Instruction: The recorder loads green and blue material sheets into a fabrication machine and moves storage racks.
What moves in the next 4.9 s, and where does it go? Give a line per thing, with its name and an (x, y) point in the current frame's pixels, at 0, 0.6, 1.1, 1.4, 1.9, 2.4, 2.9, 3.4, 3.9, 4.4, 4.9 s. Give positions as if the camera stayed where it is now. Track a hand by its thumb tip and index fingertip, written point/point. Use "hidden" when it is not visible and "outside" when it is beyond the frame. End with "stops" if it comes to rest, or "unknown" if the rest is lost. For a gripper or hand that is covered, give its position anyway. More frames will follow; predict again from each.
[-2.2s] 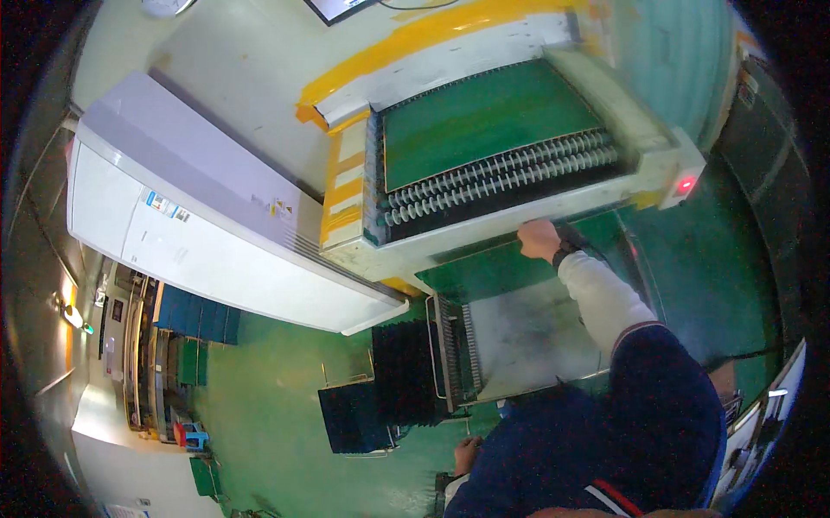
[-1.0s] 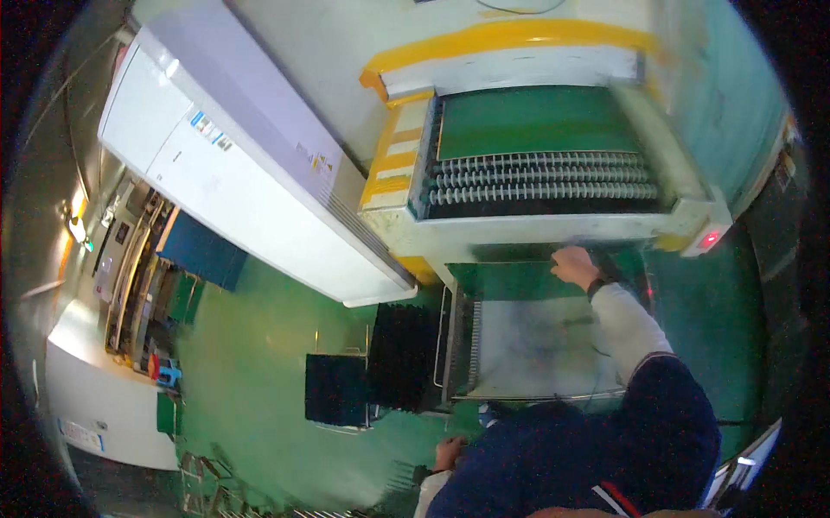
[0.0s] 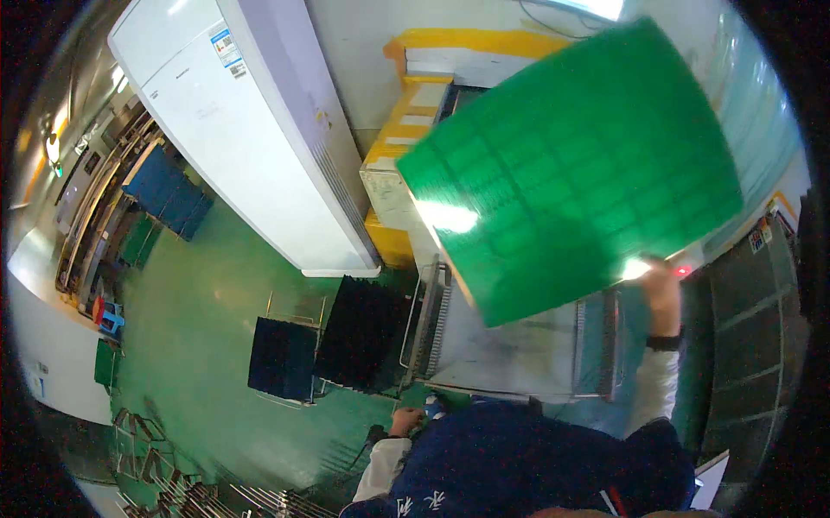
large green sheet: (571, 175) (549, 214) (547, 206) (548, 203) (552, 200) (549, 197) (551, 191) (554, 186) (555, 181) (553, 178) (558, 188)
left hand: (420, 410)/(421, 413) (419, 409)/(418, 411) (418, 412)/(415, 416) (415, 413)/(411, 420) (420, 414)/(417, 416) (417, 416)/(416, 419) (419, 415)/(415, 418) (422, 416)/(420, 418) (420, 417)/(418, 421) (417, 425)/(412, 422) (399, 388)/(399, 391)
right hand: (646, 261)/(645, 254) (588, 281)/(586, 284) (570, 266)/(571, 272) (568, 261)/(570, 268) (567, 253)/(571, 266) (563, 252)/(563, 253) (564, 246)/(564, 248) (567, 239)/(569, 245) (566, 232)/(566, 236) (566, 229)/(562, 231) (591, 351)/(592, 358)

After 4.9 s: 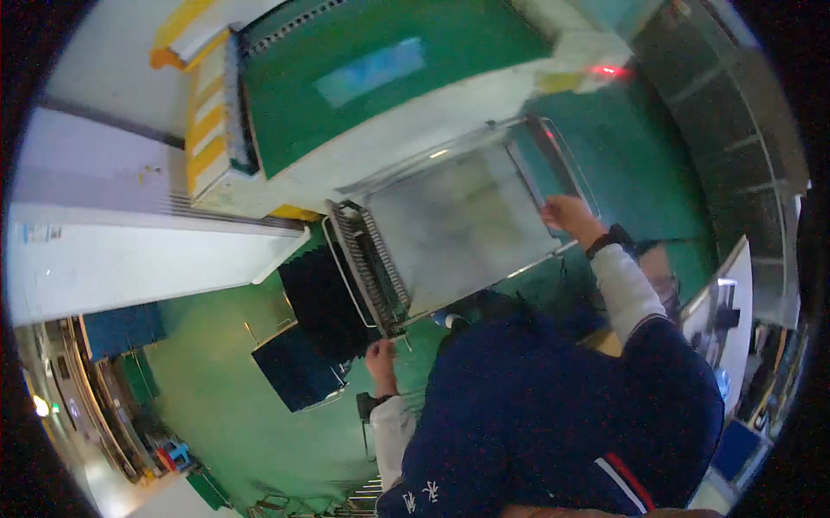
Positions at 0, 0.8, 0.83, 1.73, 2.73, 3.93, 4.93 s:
empty slotted metal rack: (464, 227) (467, 217) (467, 218) (467, 226) (452, 243) (471, 244) (353, 495)
left hand: (385, 341)/(387, 342) (375, 298)/(352, 293) (375, 299)/(352, 293) (382, 309)/(362, 304) (395, 338)/(375, 335) (389, 319)/(377, 323) (404, 514)/(410, 513)
right hand: (549, 199)/(554, 207) (557, 257)/(560, 266) (557, 257)/(561, 266) (561, 266)/(566, 268) (489, 143)/(495, 146) (547, 146)/(543, 133) (305, 399)/(305, 384)

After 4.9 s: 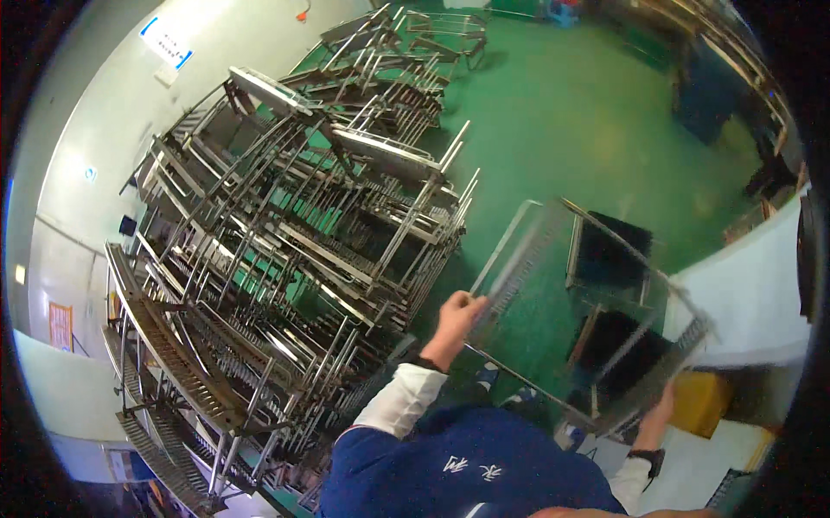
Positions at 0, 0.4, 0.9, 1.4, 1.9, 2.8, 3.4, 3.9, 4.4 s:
empty slotted metal rack: (584, 317) (466, 209) (333, 229) (332, 238) (338, 221) (374, 231) stops
left hand: (483, 301)/(476, 307) (365, 279)/(366, 285) (308, 260)/(317, 260) (319, 252)/(309, 250) (357, 168)/(348, 163) (594, 222)/(592, 227) (621, 243)/(618, 249) (606, 260)/(601, 265) (594, 312)/(589, 319)
right hand: (671, 385)/(667, 378) (588, 175)/(585, 182) (379, 123)/(378, 121) (385, 143)/(385, 137) (401, 165)/(406, 158) (635, 367)/(631, 371) (574, 379)/(568, 386) (620, 379)/(614, 384) (657, 413)/(653, 418)

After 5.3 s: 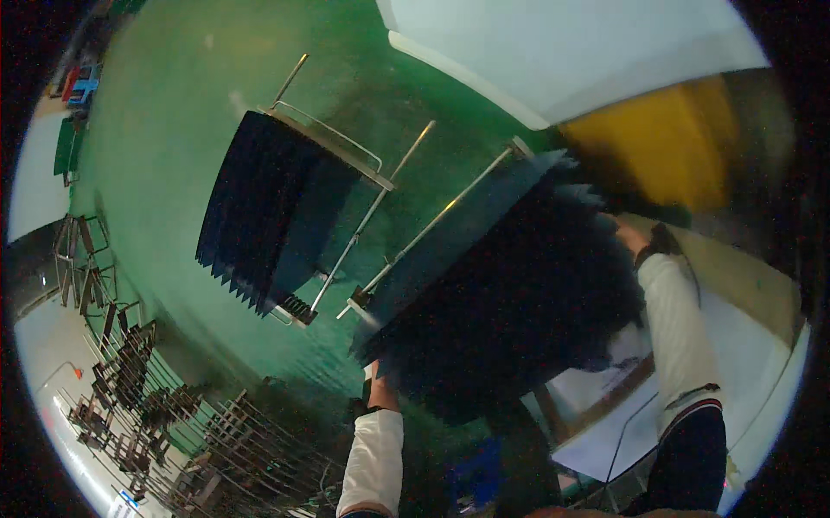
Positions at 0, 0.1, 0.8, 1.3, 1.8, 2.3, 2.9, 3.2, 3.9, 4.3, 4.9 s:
metal rack full of dark blue sheets: (493, 287) (494, 288) (471, 324) (473, 382) (455, 480) outside outside outside hidden hidden hidden
left hand: (373, 349)/(391, 339) (372, 349)/(390, 339) (347, 376)/(363, 367) (321, 412)/(339, 403) (259, 452)/(282, 440) outside/(325, 517) outside outside (722, 436)/(700, 435) (731, 426)/(710, 419) (637, 506)/(632, 474)
right hand: (609, 225)/(598, 217) (613, 225)/(603, 216) (606, 291)/(603, 273) unknown

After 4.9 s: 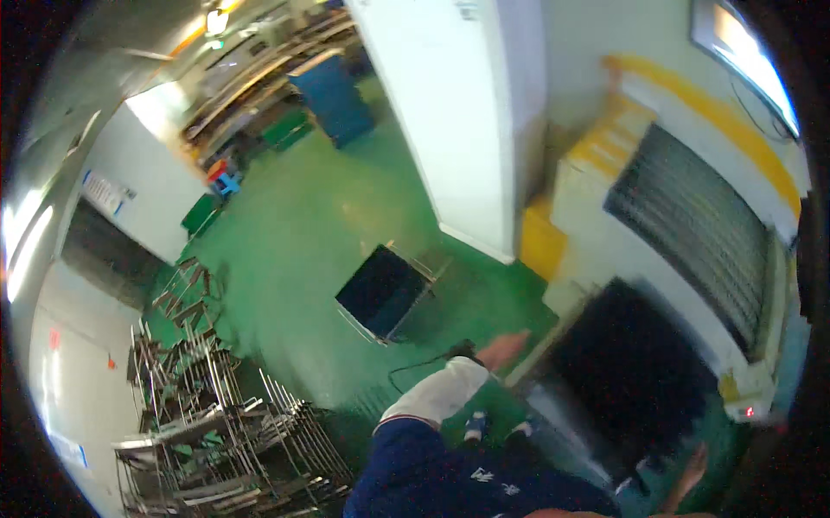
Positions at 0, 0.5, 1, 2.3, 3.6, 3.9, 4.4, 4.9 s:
thin blue sheet: hidden (598, 424) (598, 424) hidden (618, 434) (609, 433) (600, 423) (596, 410)
left hand: (525, 338)/(527, 340) (431, 409)/(437, 417) (437, 412)/(437, 412) (521, 381)/(518, 374) (474, 405)/(471, 399) (447, 422)/(442, 419) stops

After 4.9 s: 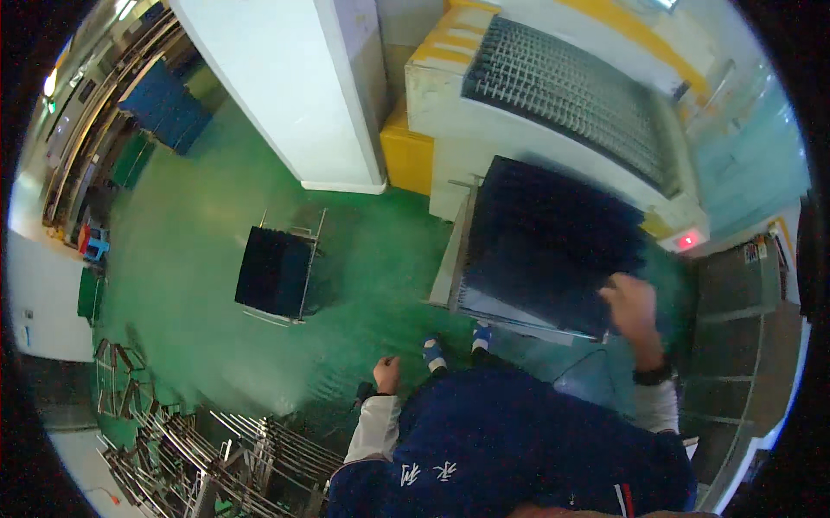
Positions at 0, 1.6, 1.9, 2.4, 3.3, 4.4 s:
thin blue sheet: (545, 282) (587, 92) (591, 93) (594, 87) (583, 77) (583, 77)
thin blue sheet: hidden (568, 280) (568, 280) (568, 280) (568, 280) (539, 294)
right hand: (607, 294)/(616, 288) (611, 131)/(607, 137) (590, 137)/(592, 127) (585, 123)/(589, 112) (618, 223)/(620, 217) (558, 300)/(566, 293)

